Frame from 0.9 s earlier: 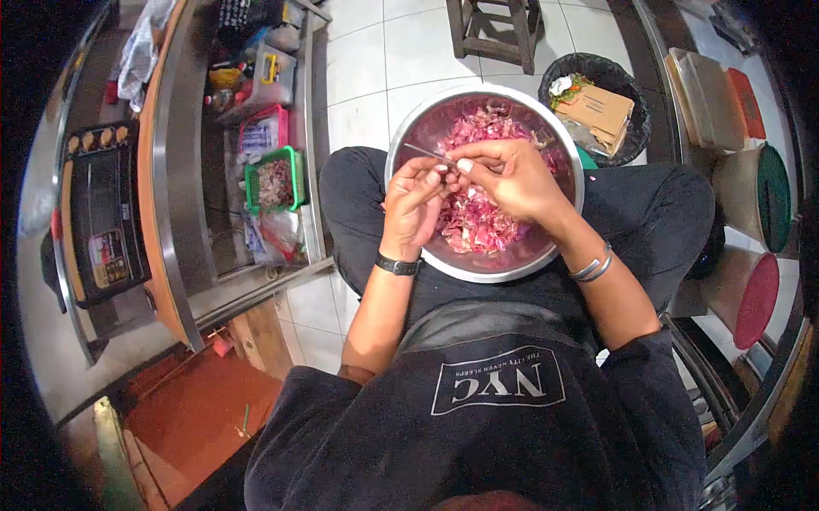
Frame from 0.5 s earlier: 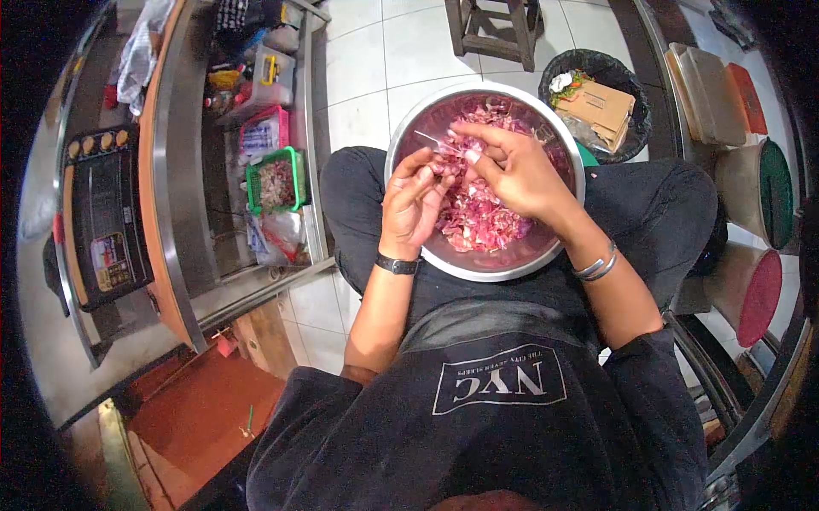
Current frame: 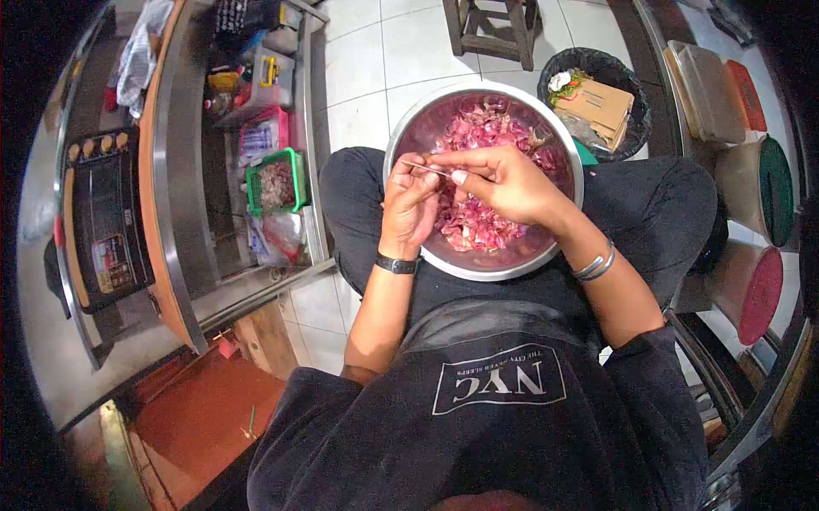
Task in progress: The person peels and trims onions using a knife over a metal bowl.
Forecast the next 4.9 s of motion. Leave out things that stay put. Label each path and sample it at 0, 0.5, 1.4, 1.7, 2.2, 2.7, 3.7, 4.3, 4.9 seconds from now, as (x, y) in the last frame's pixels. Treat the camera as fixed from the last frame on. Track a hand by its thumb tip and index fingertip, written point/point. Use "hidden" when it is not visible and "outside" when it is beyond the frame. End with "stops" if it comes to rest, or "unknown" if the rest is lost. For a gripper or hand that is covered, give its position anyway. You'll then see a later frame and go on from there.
small paring knife: (442, 172) (445, 158) (437, 163) (453, 150) (445, 171) (446, 163) (444, 155) (451, 156) (465, 132)
right hand: (454, 178)/(436, 166) (467, 165)/(458, 158) (456, 173)/(446, 164) (469, 159)/(459, 149) (456, 180)/(437, 157) (466, 173)/(449, 160) (467, 171)/(453, 157) (465, 166)/(448, 155) (482, 152)/(467, 128)

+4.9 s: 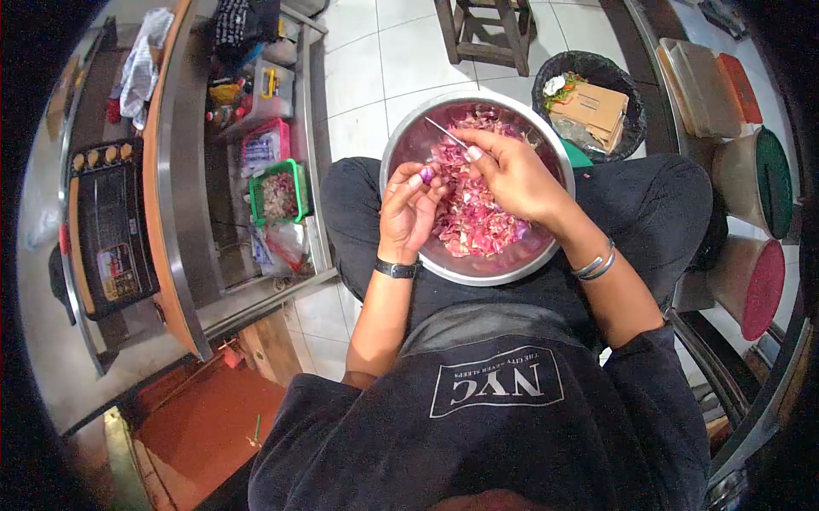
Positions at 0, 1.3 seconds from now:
small paring knife: (457, 139) (440, 166)
right hand: (473, 158)/(458, 135) (461, 175)/(442, 163)

